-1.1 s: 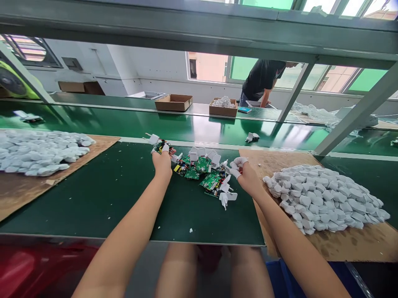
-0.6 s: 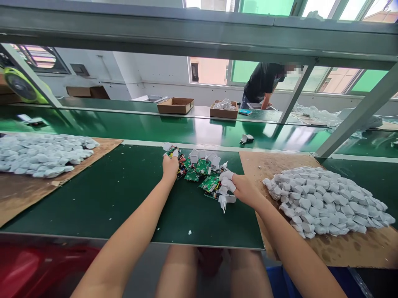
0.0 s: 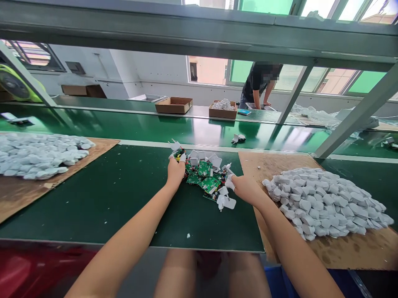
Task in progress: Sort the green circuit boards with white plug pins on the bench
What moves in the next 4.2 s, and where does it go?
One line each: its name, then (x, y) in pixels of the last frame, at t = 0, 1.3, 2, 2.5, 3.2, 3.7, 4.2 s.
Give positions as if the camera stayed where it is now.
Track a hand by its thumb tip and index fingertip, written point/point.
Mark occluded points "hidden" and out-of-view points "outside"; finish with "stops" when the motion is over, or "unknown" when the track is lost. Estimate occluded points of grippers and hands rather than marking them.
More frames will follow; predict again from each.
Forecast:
green circuit board with white plug and yellow part: (178, 153) (188, 158) (190, 159) stops
left hand: (183, 155)/(180, 156) (192, 161)/(189, 161) stops
right hand: (237, 185)/(233, 185) (230, 203)/(235, 206) (228, 173)/(222, 176) (238, 164)/(233, 168) (235, 163)/(233, 172) (226, 172)/(229, 178) (231, 169)/(225, 170)

